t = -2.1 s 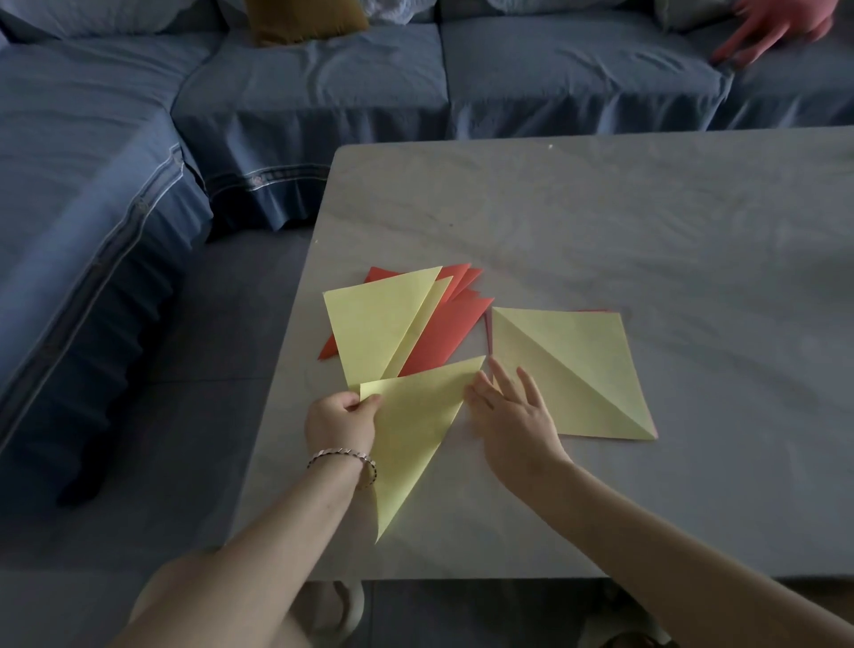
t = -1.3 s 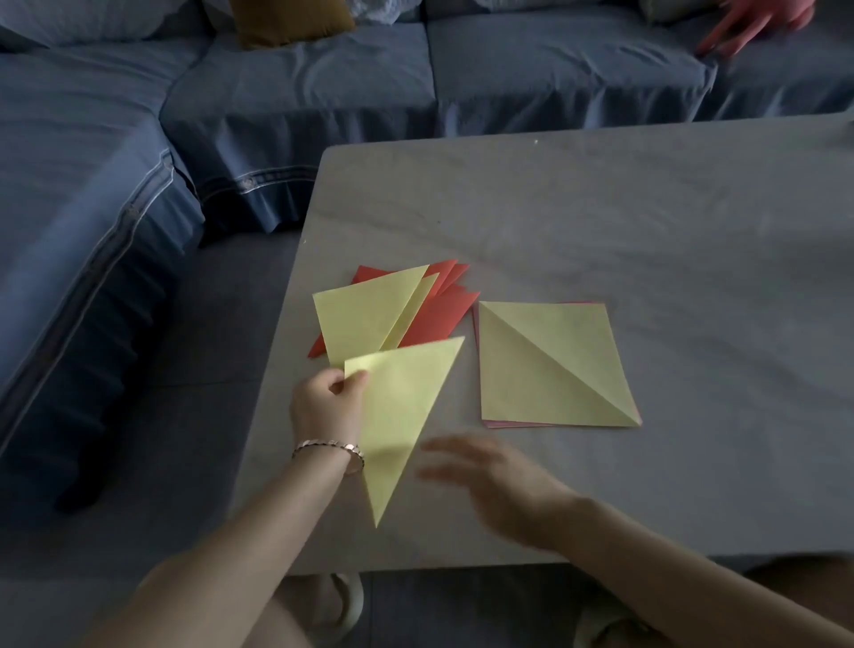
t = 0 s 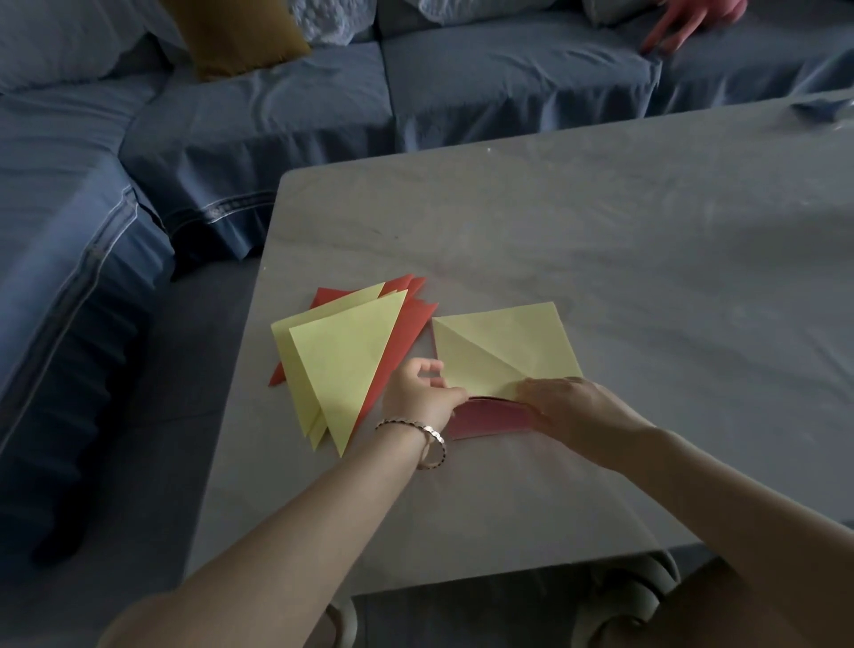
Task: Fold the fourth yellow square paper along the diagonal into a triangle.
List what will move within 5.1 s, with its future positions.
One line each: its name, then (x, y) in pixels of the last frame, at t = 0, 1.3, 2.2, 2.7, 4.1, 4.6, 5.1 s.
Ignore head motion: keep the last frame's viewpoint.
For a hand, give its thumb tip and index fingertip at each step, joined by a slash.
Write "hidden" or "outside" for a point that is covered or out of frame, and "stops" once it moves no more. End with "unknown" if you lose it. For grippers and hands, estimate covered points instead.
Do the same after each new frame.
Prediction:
yellow square paper: (504, 353) (500, 356) (499, 362) (502, 360) (460, 407) (463, 415) (460, 403)
left hand: (466, 388)/(448, 364) (461, 389)/(467, 381) (471, 435)/(470, 391) (461, 400)/(453, 401) (409, 425)/(415, 408) (460, 393)/(445, 379) (440, 372)/(436, 325)
right hand: (520, 406)/(513, 405) (508, 415)/(504, 396) (502, 423)/(490, 394) (496, 415)/(490, 389) (488, 392)/(494, 399) (457, 375)/(469, 369) (465, 353)/(472, 341)

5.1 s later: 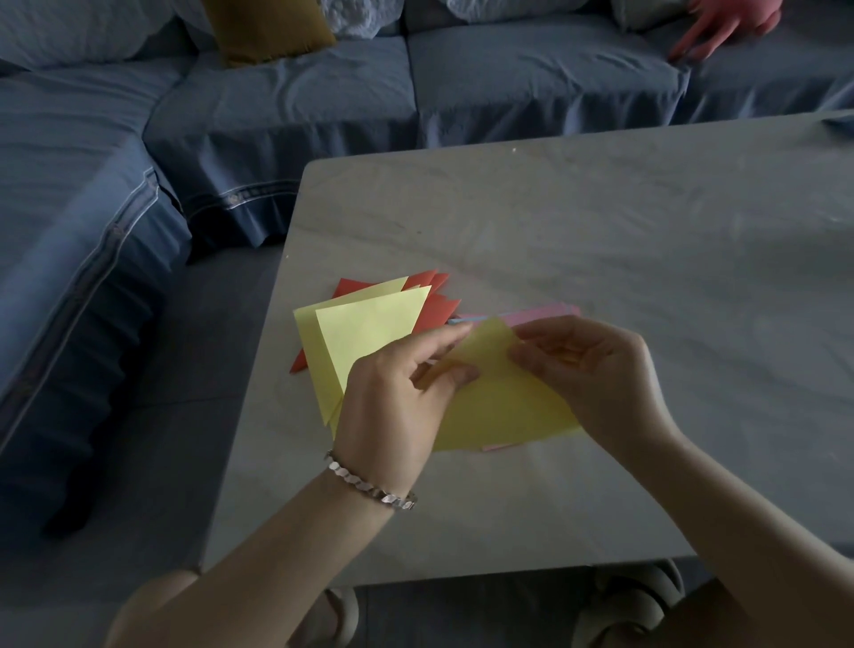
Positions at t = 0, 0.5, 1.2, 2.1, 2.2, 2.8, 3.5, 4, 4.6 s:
yellow square paper: (496, 398) (502, 392) (502, 391) (458, 448) (444, 448) (369, 429) (372, 426) (368, 434) (355, 346)
left hand: (475, 367)/(473, 320) (473, 347)/(480, 310) (470, 347)/(479, 315) (450, 366)/(456, 345) (426, 379)/(429, 370) (335, 399)/(334, 398) (331, 399)/(328, 397) (329, 401)/(329, 401) (308, 295)/(310, 296)
right hand: (500, 350)/(513, 337) (511, 345)/(520, 329) (510, 344)/(515, 329) (457, 373)/(447, 366) (430, 378)/(416, 374) (428, 469)/(402, 455) (417, 371)/(421, 345) (376, 534)/(406, 401) (492, 432)/(487, 394)

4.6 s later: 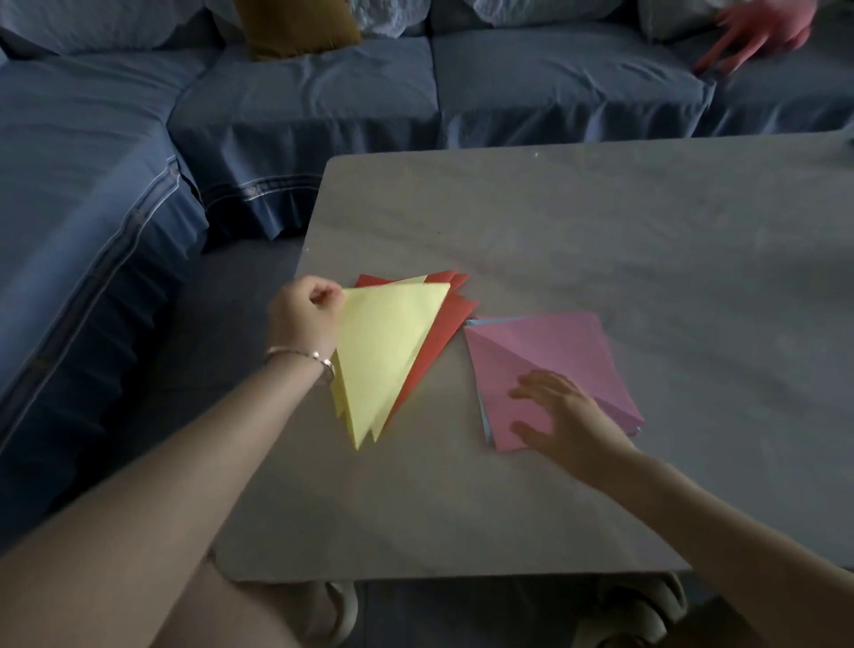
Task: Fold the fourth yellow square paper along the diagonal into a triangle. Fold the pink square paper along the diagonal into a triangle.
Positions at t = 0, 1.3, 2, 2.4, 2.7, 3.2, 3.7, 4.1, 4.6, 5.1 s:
yellow square paper: (380, 341) (392, 321) stops
pink square paper: (547, 363) (503, 388) (522, 394) (522, 404) (532, 403) (541, 403) (545, 401) (546, 404) (538, 412) (465, 449)
left hand: (334, 287)/(335, 288) (441, 362)/(447, 342) (444, 408)/(460, 404) (493, 376)/(493, 344) (499, 371)/(499, 341) (506, 369)/(513, 327) (506, 366)/(521, 329) (506, 366)/(526, 330) (500, 367)/(516, 339) (445, 392)/(448, 391)
right hand: (510, 434)/(506, 396) (556, 430)/(544, 426) (550, 365)/(550, 371) (532, 371)/(543, 357) (543, 367)/(558, 347) (552, 364)/(563, 348) (556, 355)/(567, 347) (556, 355)/(566, 342) (546, 359)/(548, 346) (470, 369)/(455, 361)

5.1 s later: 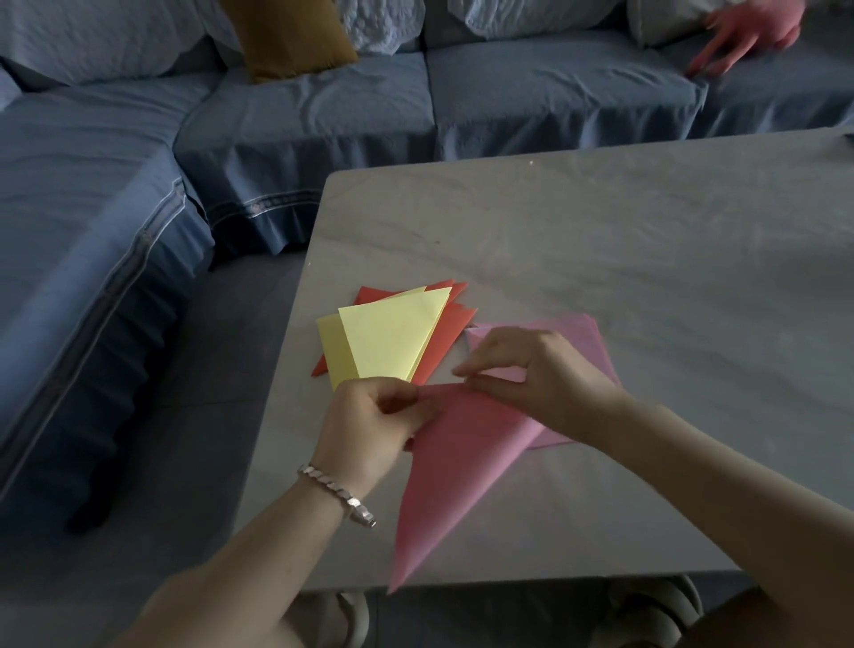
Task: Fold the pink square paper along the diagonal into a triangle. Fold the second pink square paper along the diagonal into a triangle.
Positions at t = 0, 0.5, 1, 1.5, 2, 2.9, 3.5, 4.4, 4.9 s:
pink square paper: (460, 454) (372, 431) (383, 433) (383, 433) (381, 436) (367, 372) (381, 346) stops
pink square paper: (574, 341) (574, 341) (574, 341) (574, 341) (574, 341) (574, 341) (547, 362) (569, 355) (541, 351)
left hand: (439, 400)/(442, 398) (354, 406)/(355, 426) (348, 416)/(337, 445) (349, 413)/(351, 432) (348, 417)/(342, 440) (334, 328)/(330, 333) (494, 415)/(490, 393) (515, 424)/(502, 399) (476, 353)/(480, 369)
right hand: (463, 376)/(448, 369) (450, 457)/(399, 434) (479, 470)/(429, 434) (452, 381)/(430, 346) (401, 467)/(439, 364) (491, 457)/(485, 412) (539, 455)/(532, 416) (520, 407)/(511, 404) (522, 402)/(522, 399)

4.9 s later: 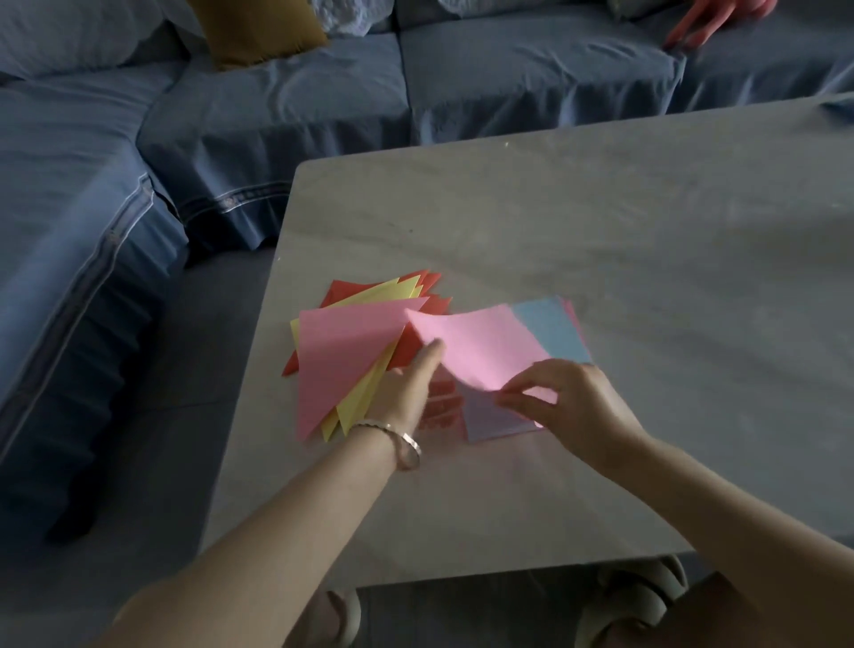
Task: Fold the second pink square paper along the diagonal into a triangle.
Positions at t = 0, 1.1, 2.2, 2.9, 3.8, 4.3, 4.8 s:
pink square paper: (486, 346) (485, 414) (478, 415) (482, 404) (441, 475) (374, 441) (378, 439)
left hand: (447, 344)/(453, 361) (460, 396)/(445, 368) (467, 371)/(463, 358) (463, 364)/(472, 332) (433, 406)/(439, 405) (335, 413)/(334, 411) (332, 417)/(334, 417)
right hand: (494, 394)/(495, 390) (479, 369)/(479, 369) (477, 364)/(479, 341) (487, 357)/(487, 338) (440, 392)/(425, 384) (378, 465)/(361, 440) (405, 421)/(402, 389)

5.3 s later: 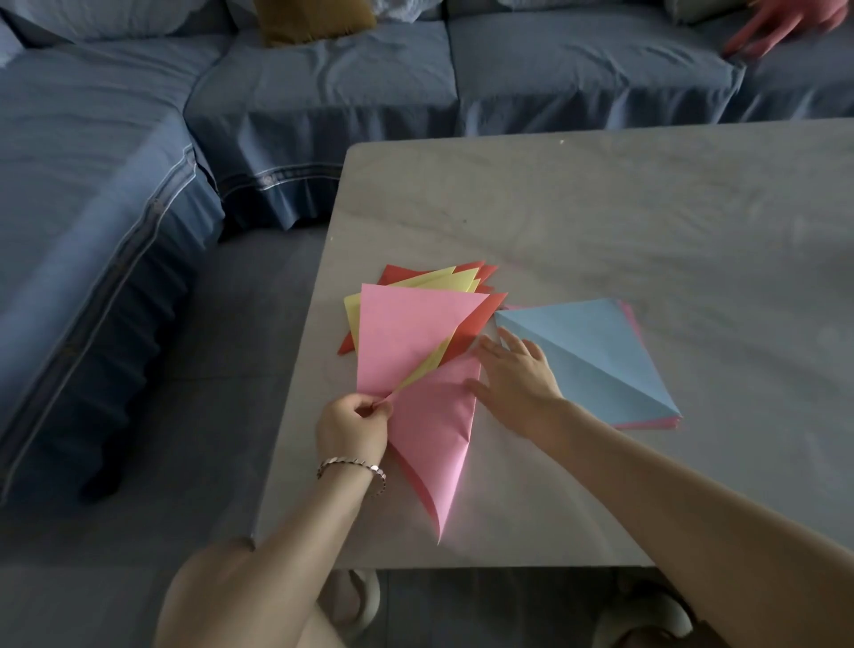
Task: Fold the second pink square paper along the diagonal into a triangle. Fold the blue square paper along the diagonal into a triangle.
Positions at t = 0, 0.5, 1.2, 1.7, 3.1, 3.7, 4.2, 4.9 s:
pink square paper: (434, 428) (434, 428) (423, 362) (404, 328) stops
blue square paper: (584, 361) (584, 361) (584, 361) (580, 354) (576, 365) (539, 402) (542, 410) (575, 387)
left hand: (387, 399)/(387, 401) (389, 397)/(389, 401) (376, 335)/(376, 337) (518, 387)/(510, 360) (540, 348)/(463, 340) (468, 414)/(465, 408) (480, 411)/(475, 406) (531, 365)/(540, 321)
right hand: (463, 372)/(471, 336) (437, 515)/(461, 388) (534, 432)/(530, 404) (563, 468)/(565, 411) (589, 408)/(578, 412) (574, 398)/(583, 409) (564, 384)/(569, 377) (580, 351)/(601, 312)

